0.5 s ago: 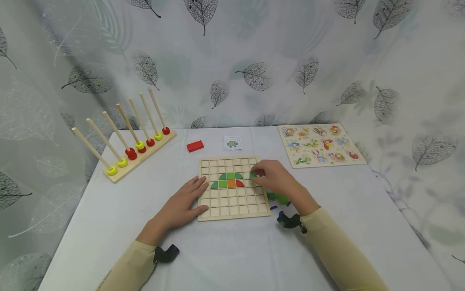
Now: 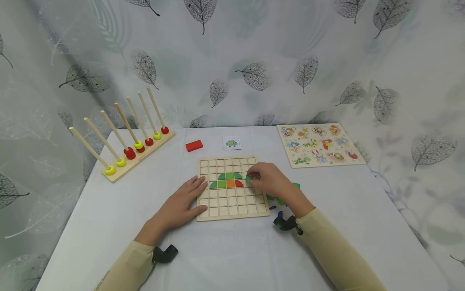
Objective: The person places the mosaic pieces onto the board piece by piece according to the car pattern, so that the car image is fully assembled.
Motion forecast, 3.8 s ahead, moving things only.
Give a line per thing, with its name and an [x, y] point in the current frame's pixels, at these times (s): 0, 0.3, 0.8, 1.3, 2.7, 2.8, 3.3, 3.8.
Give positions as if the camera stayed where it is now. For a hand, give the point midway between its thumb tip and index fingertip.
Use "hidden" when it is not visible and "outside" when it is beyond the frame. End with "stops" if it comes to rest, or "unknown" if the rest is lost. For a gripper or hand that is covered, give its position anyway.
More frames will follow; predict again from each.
right hand: [249, 180] [248, 182] [248, 183] [248, 182] [272, 186] [273, 190] [273, 198] [273, 198]

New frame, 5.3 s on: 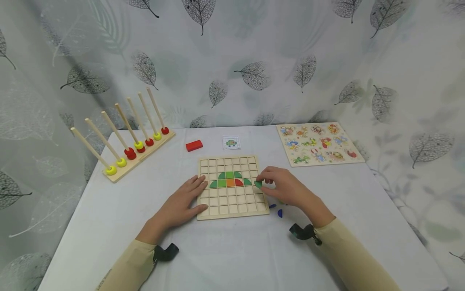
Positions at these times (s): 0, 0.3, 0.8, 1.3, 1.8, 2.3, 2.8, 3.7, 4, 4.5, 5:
dark green quarter-circle tile: [258, 184] [250, 182] [240, 182] [228, 183] [220, 186] [214, 189] stops
right hand: [261, 187] [252, 185] [242, 185] [230, 185] [222, 188] [215, 191] [215, 193] [216, 193] [220, 187] [244, 177] [259, 173]

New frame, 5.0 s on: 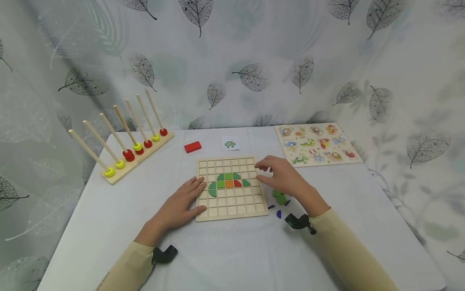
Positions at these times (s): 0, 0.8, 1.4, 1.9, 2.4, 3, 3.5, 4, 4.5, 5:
light green square tile: [281, 200] [281, 200] [281, 200] [281, 198] [281, 199] [274, 189] [261, 184] [251, 180] [241, 179] [232, 179]
right hand: [258, 174] [277, 182] [283, 198] [282, 201] [283, 203] [275, 193] [263, 186] [253, 183] [243, 182] [235, 182]

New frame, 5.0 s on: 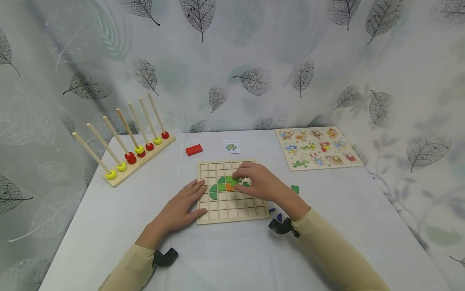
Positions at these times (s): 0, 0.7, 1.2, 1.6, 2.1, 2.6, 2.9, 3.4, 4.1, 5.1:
light green square tile: [233, 182] [223, 187] [222, 192] stops
right hand: [235, 185] [225, 191] [223, 194] [223, 196] [223, 196] [222, 197] [223, 196] [233, 188] [254, 181] [278, 182]

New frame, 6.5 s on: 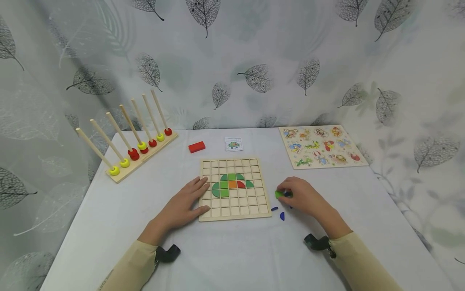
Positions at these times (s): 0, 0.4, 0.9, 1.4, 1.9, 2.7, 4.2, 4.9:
light green square tile: [279, 194] [279, 193] [277, 186] [267, 182] [259, 182] [246, 183] [232, 192] [233, 193]
right hand: [280, 197] [280, 196] [278, 189] [269, 185] [260, 184] [247, 185] [234, 195] [235, 194]

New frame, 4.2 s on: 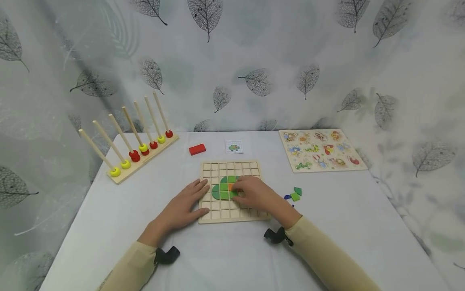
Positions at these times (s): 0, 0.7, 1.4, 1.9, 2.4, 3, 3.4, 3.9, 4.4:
right hand: [234, 197] [235, 196] [253, 186] [273, 178] [289, 179] [302, 187] [300, 194] stops

